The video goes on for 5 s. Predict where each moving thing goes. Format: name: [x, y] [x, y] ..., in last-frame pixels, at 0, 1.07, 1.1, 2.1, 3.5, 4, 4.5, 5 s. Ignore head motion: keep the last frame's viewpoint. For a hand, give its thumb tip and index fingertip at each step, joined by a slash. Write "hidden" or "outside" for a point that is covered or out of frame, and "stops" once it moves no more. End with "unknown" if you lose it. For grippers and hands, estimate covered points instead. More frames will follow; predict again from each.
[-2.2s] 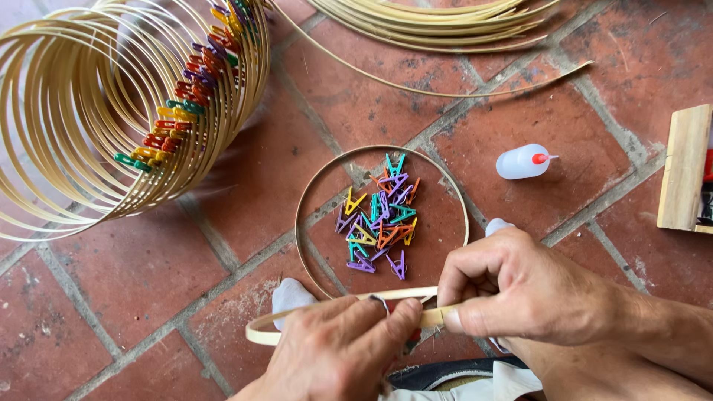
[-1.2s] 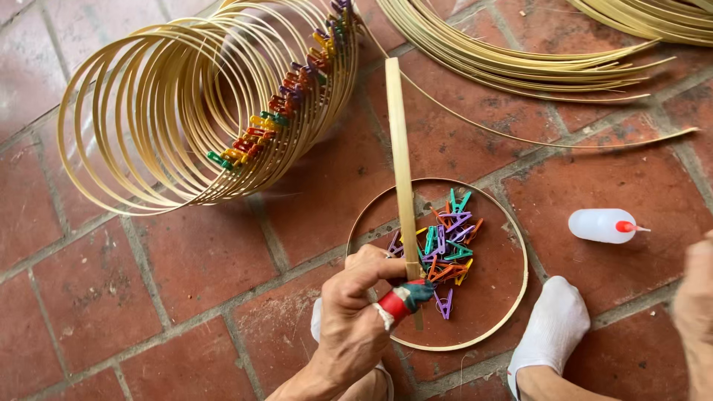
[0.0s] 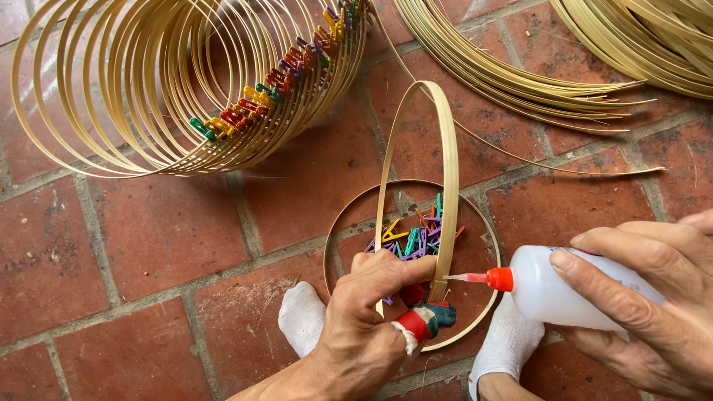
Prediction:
white glue bottle with red nozzle: [574, 287] [571, 243] stops
bamboo strip hoop: [418, 212] [419, 212] [420, 211] [417, 224] [422, 258] [341, 261] outside [96, 71]
bamboo strip hoop: [485, 143] [485, 143] [485, 143] [485, 143] [485, 143] [485, 143] [485, 143] [458, 108]
yellow clothespin: hidden hidden hidden [444, 320] [460, 362] [399, 360] [145, 131] [197, 138]
purple clothespin: hidden hidden hidden hidden [451, 316] [334, 309] [158, 137] [192, 134]
left hand: [438, 318]/[442, 268] [407, 314]/[408, 273] [407, 315]/[408, 273] [415, 337]/[422, 298] [425, 363]/[425, 339] [380, 358]/[374, 329] [157, 136]/[157, 152] [190, 154]/[194, 146]
right hand: [562, 327]/[556, 263] [553, 249]/[595, 232] [553, 253]/[594, 236] [474, 335]/[460, 305] [471, 340]/[462, 296] [469, 327]/[476, 243] unknown

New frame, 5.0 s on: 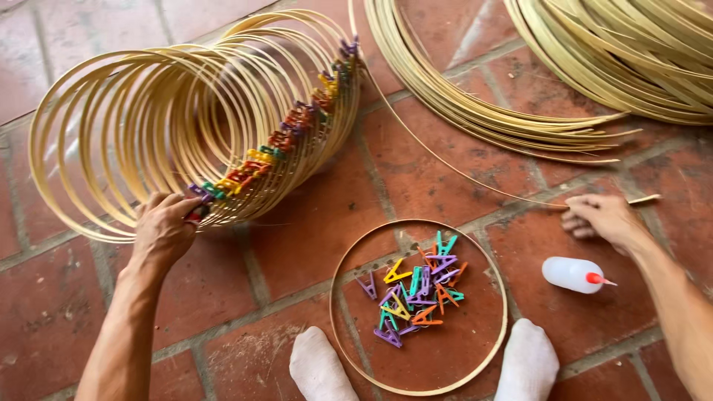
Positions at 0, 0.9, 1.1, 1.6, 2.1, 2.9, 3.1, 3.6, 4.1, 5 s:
bamboo strip hoop: [111, 145] [155, 155] [155, 155] hidden hidden hidden hidden hidden hidden hidden
bamboo strip hoop: [446, 164] outside outside [381, 393] outside [423, 338] [425, 335] [432, 338] [432, 340] [440, 335]
left hand: [197, 208]/[201, 199] [309, 207]/[312, 195] [296, 247]/[292, 231] [308, 261]/[300, 243] [315, 270]/[309, 246] [346, 285]/[350, 269] [370, 263]/[377, 249] [403, 271]/[438, 268] [410, 276]/[437, 271] [384, 222]/[395, 217]
right hand: [571, 200]/[565, 196] [626, 331]/[633, 309] [511, 308]/[515, 287] [520, 279]/[525, 255] [507, 282]/[502, 265] [475, 283]/[465, 269] [468, 284]/[460, 272] [457, 282]/[454, 276] [452, 280]/[448, 279] [494, 279]/[490, 281]

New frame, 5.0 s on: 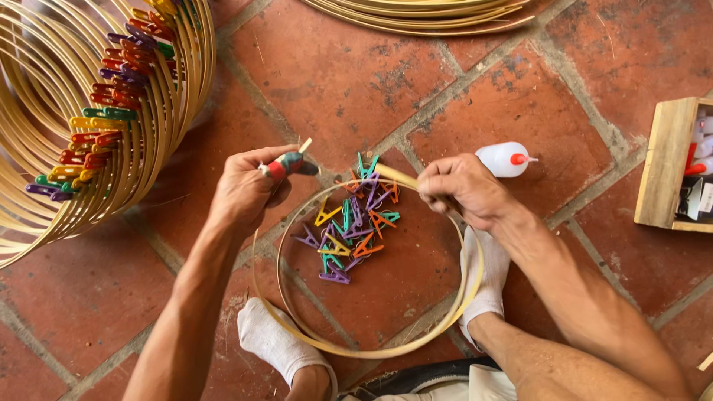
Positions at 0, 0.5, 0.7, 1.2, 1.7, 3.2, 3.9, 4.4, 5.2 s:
white glue bottle with red nozzle: [502, 159] [502, 159] [502, 159] [502, 159] [502, 159] [494, 210] [516, 212] [481, 188] [475, 157]
bamboo strip hoop: [368, 265] [353, 344] [354, 335] [339, 291] [401, 123] [317, 153] [323, 146] [320, 146] [304, 154]
thin bamboo sizing ring: [371, 265] [371, 265] [371, 265] [371, 265] [371, 265] [371, 265] [371, 265] [371, 265] [309, 298]
left hand: [292, 161]/[305, 151] [377, 376]/[411, 321] [379, 391]/[411, 335] [363, 364]/[390, 338] [388, 290]/[393, 268] [370, 272]/[356, 211] [383, 270]/[364, 209] [372, 272]/[359, 215] [357, 292]/[344, 243]
right hand: [425, 188]/[423, 192] [449, 339]/[448, 337] [458, 354]/[459, 351] [445, 350]/[449, 343] [447, 283]/[440, 275] [477, 246]/[496, 166] [507, 243]/[492, 190] [464, 221]/[483, 148] [433, 242]/[430, 237]

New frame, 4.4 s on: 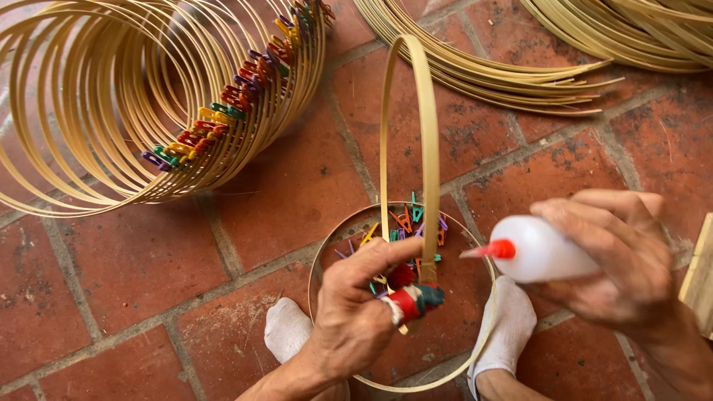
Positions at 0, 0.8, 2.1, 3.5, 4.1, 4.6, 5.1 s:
white glue bottle with red nozzle: [544, 250] [539, 219] stops
bamboo strip hoop: [410, 178] [414, 187] [418, 202] [449, 231] hidden outside [38, 126]
thin bamboo sizing ring: [402, 296] [341, 314] [317, 294] [317, 294] [317, 294] [350, 272] [407, 233]
orange clothespin: hidden hidden [447, 319] [483, 354] [305, 344] [119, 178] hidden
purple clothespin: hidden hidden hidden [456, 316] [74, 368] [86, 151] [156, 169]
left hand: [431, 300]/[429, 246] [417, 314]/[415, 267] [417, 344]/[422, 296] [436, 353]/[437, 333] [226, 355]/[237, 298] [92, 154]/[98, 163] [153, 189]/[162, 179]
right hand: [517, 276]/[552, 215] [469, 291]/[467, 285] [470, 348]/[443, 303] [471, 347]/[453, 293] [478, 258]/[478, 224] [436, 250]/[438, 227] [492, 243]/[497, 229]

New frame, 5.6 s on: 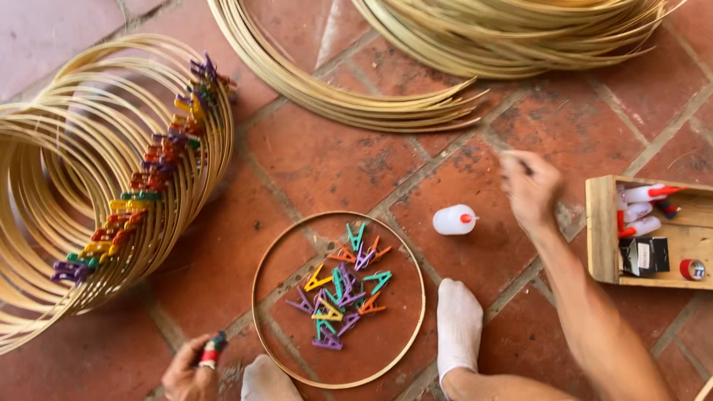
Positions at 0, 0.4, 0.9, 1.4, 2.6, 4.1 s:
bamboo strip hoop: hidden [298, 110] [337, 220] [350, 356] [318, 385] [357, 335]
left hand: [213, 339]/[212, 330] [272, 336]/[274, 324] [251, 222]/[266, 216] [220, 200]/[213, 180] [218, 291]/[200, 278] [363, 272]/[370, 260]
right hand: [500, 166]/[493, 165] [440, 131]/[440, 132] [521, 263]/[535, 273] [504, 276]/[516, 261] [429, 241]/[422, 226] [381, 270]/[375, 264]

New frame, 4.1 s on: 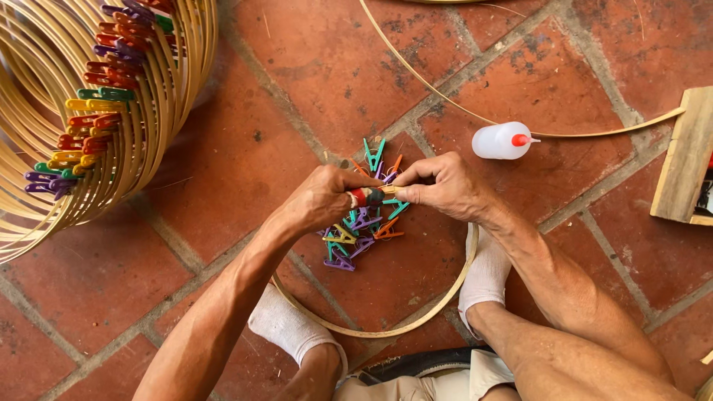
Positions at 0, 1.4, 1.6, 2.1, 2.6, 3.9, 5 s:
white glue bottle with red nozzle: [501, 141] [501, 141] [501, 141] [501, 141] [501, 141] [500, 130] [504, 273]
bamboo strip hoop: [371, 262] [338, 360] [334, 355] [423, 263] [335, 166] [300, 201] [318, 227]
left hand: [382, 197]/[390, 183] outside/[396, 358] outside/[397, 370] [366, 395]/[409, 378] [381, 279]/[366, 266] [351, 316]/[335, 260] [375, 324]/[365, 261]
right hand: [402, 195]/[396, 187] [436, 379]/[398, 312] [442, 393]/[402, 318] [459, 372]/[412, 339] [388, 234]/[387, 216] [484, 148]/[517, 117] [470, 317]/[441, 270]

